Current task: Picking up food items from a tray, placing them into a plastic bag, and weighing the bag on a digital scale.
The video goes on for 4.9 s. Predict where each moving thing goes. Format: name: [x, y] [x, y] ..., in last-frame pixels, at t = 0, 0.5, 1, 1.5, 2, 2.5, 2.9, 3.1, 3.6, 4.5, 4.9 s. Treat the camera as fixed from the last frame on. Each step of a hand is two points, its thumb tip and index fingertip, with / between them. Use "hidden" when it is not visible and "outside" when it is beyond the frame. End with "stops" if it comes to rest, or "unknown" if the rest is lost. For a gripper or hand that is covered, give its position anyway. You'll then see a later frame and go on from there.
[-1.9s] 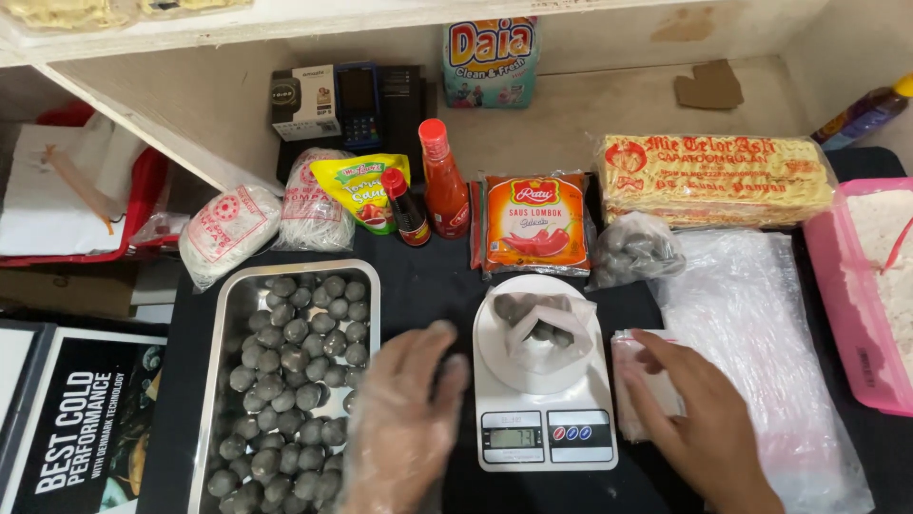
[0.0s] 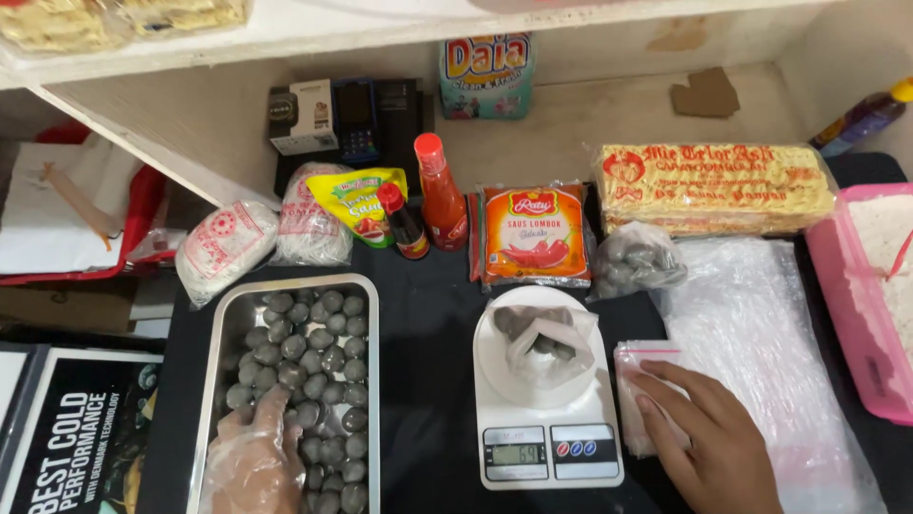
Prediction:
small clear plastic bag of gray balls: [544, 343] [544, 343] [547, 346] [549, 350] [553, 350] [561, 348] [569, 345] [569, 342] [575, 337] [572, 355] [556, 340]
gray food ball: hidden hidden hidden [248, 458] [472, 419] [573, 363] hidden hidden hidden hidden hidden
right hand: [648, 408]/[634, 374] [609, 393]/[598, 367] [590, 378]/[588, 355] [596, 370]/[589, 361] [604, 360]/[599, 352] [609, 363]/[602, 326] [613, 362]/[607, 329] [614, 361]/[602, 328] [619, 360]/[604, 328] [610, 358]/[607, 343] [593, 361]/[594, 338]

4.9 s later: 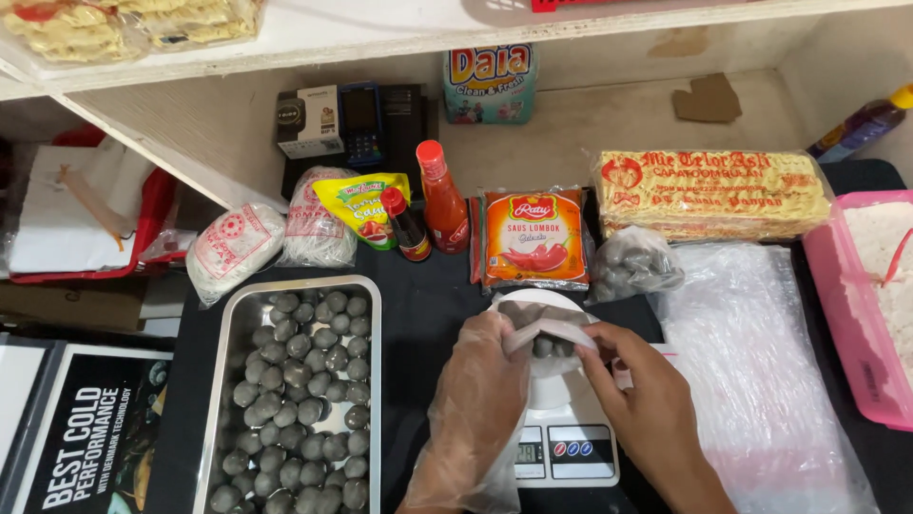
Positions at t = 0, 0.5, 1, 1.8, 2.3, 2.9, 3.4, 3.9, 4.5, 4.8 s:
gray food ball: hidden hidden hidden hidden hidden [271, 456] [268, 454] [341, 431] hidden hidden
left hand: [525, 345]/[514, 348] [524, 342]/[509, 337] [519, 363]/[499, 328] [455, 371]/[450, 358] [288, 456]/[261, 415] [293, 462]/[265, 438] [290, 448]/[263, 429] [368, 416]/[353, 404] [527, 378]/[530, 340] [533, 351]/[507, 326]
right hand: [582, 356]/[583, 334] [579, 360]/[581, 328] [583, 365]/[590, 333] [621, 379]/[613, 359] [661, 397]/[653, 380] [635, 402]/[625, 383] [626, 405]/[613, 383] [580, 374]/[593, 340] [579, 366]/[579, 340] [581, 366]/[580, 340]

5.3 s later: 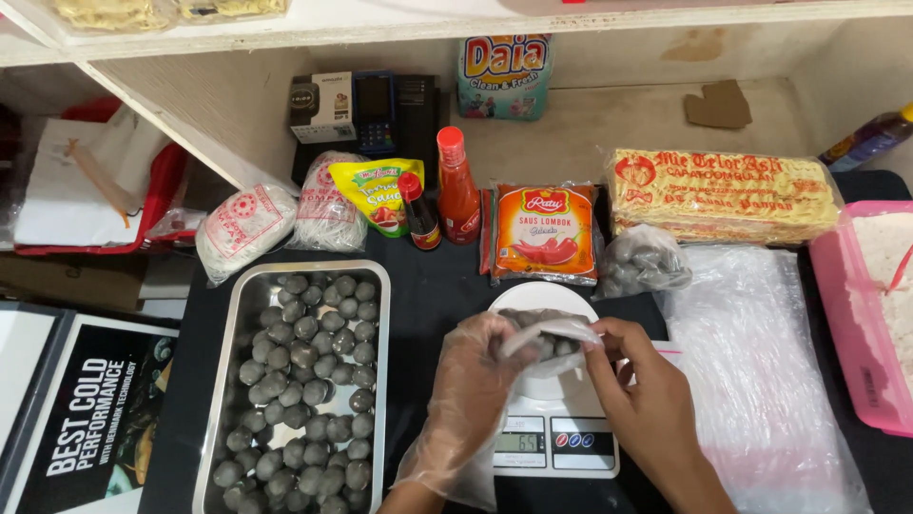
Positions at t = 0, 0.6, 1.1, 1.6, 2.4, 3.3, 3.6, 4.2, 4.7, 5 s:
small clear plastic bag of gray balls: [546, 341] [546, 332] [544, 332] [545, 334] [545, 334] [545, 334] [545, 334] [545, 334] [553, 343] [551, 360]
left hand: [542, 345]/[518, 364] [527, 359]/[520, 328] [517, 352]/[520, 325] [506, 363]/[495, 323] [320, 379]/[312, 361] [305, 390]/[289, 353] [277, 394]/[288, 374] [288, 382]/[283, 385] [524, 347]/[513, 359] [504, 332]/[505, 340]
right hand: [589, 348]/[592, 333] [579, 354]/[590, 329] [579, 361]/[591, 326] [606, 370]/[620, 328] [712, 380]/[713, 358] [685, 387]/[679, 368] [685, 386]/[680, 368] [659, 379]/[653, 364] [590, 345]/[589, 338] [596, 362]/[595, 352]

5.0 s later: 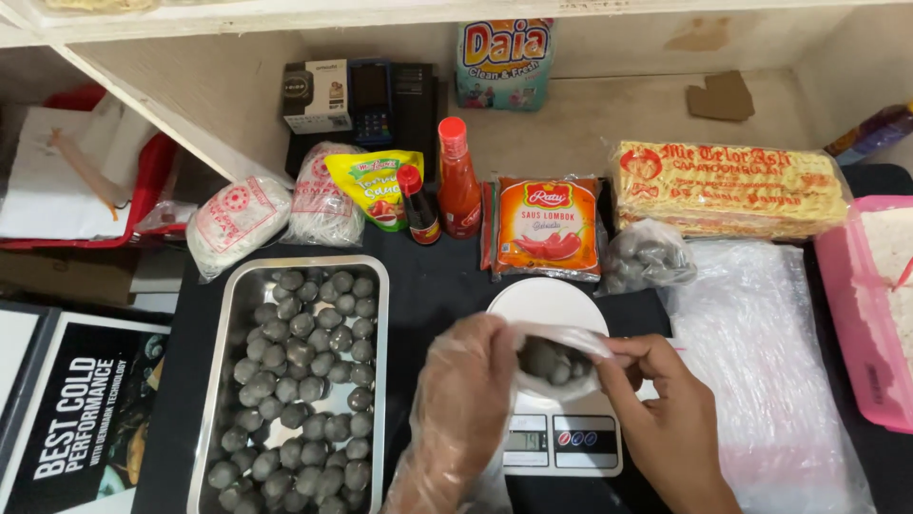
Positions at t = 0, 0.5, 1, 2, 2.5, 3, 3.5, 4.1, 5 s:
small clear plastic bag of gray balls: [555, 358] [559, 371] [552, 409] [556, 419] [545, 343] stops
left hand: [508, 331]/[508, 338] [516, 343]/[518, 348] [445, 355]/[502, 334] [501, 372]/[544, 360] [538, 341]/[525, 377] [541, 353]/[522, 338] [463, 379]/[439, 355] [370, 392]/[357, 369] unknown
right hand: [602, 361]/[600, 351] [596, 360]/[595, 348] [600, 380]/[589, 371] [563, 389]/[558, 371] [576, 324]/[565, 312] [575, 361]/[591, 314] [652, 398]/[662, 355] [678, 393]/[673, 370] [660, 392]/[649, 360]

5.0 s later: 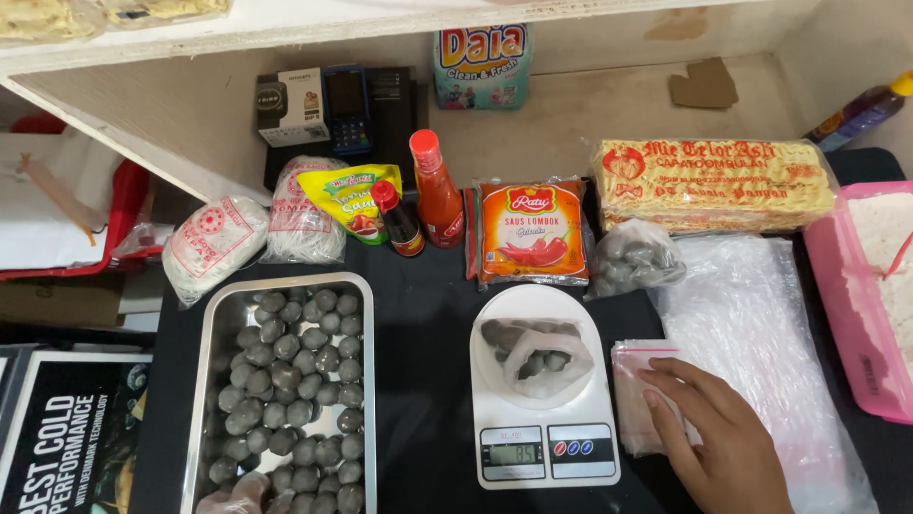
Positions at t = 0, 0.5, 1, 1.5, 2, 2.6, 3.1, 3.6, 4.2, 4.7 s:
right hand: [655, 404]/[643, 371] [580, 402]/[603, 346] [566, 393]/[583, 336] [586, 374]/[577, 338] [576, 355]/[572, 310] [582, 366]/[575, 317] [621, 394]/[626, 338] [685, 400]/[680, 364] [678, 396]/[667, 364] [655, 389]/[645, 360]

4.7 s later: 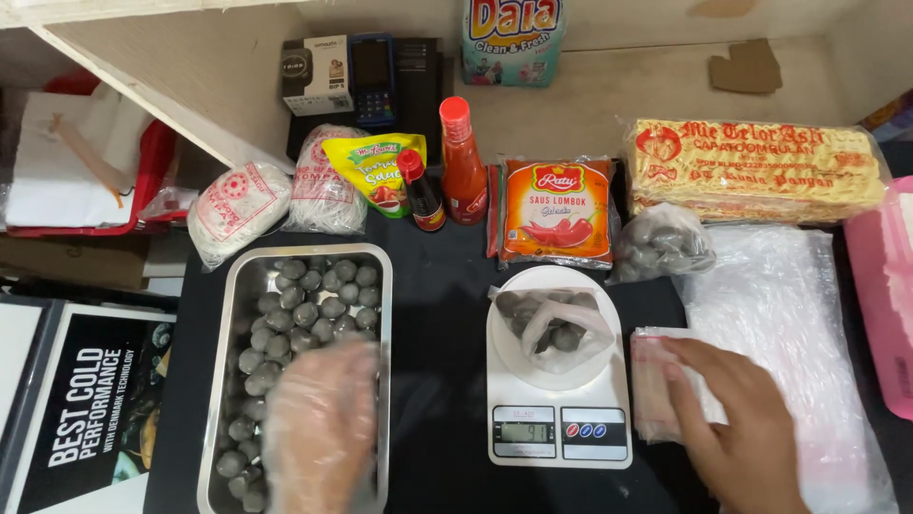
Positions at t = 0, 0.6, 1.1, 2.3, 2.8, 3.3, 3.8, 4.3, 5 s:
small clear plastic bag of gray balls: [552, 327] [568, 321] [572, 313] [577, 319] [546, 322] [546, 322] [546, 322] [542, 323] [555, 319]
gray food ball: hidden hidden hidden hidden hidden hidden hidden [268, 327] [436, 336]
left hand: [365, 367]/[370, 348] [557, 345]/[547, 306] [559, 330]/[540, 298] [556, 345]/[555, 324] [332, 391]/[326, 377] [268, 324]/[271, 319] [283, 319]/[275, 292] [276, 333]/[266, 287] [575, 376]/[608, 339]
right hand: [672, 374]/[662, 345] [579, 349]/[585, 305] [580, 364]/[581, 302] [592, 346]/[591, 303] [585, 356]/[603, 302] [588, 355]/[602, 305] [590, 353]/[597, 305] [592, 350]/[602, 303] [598, 348]/[597, 306]

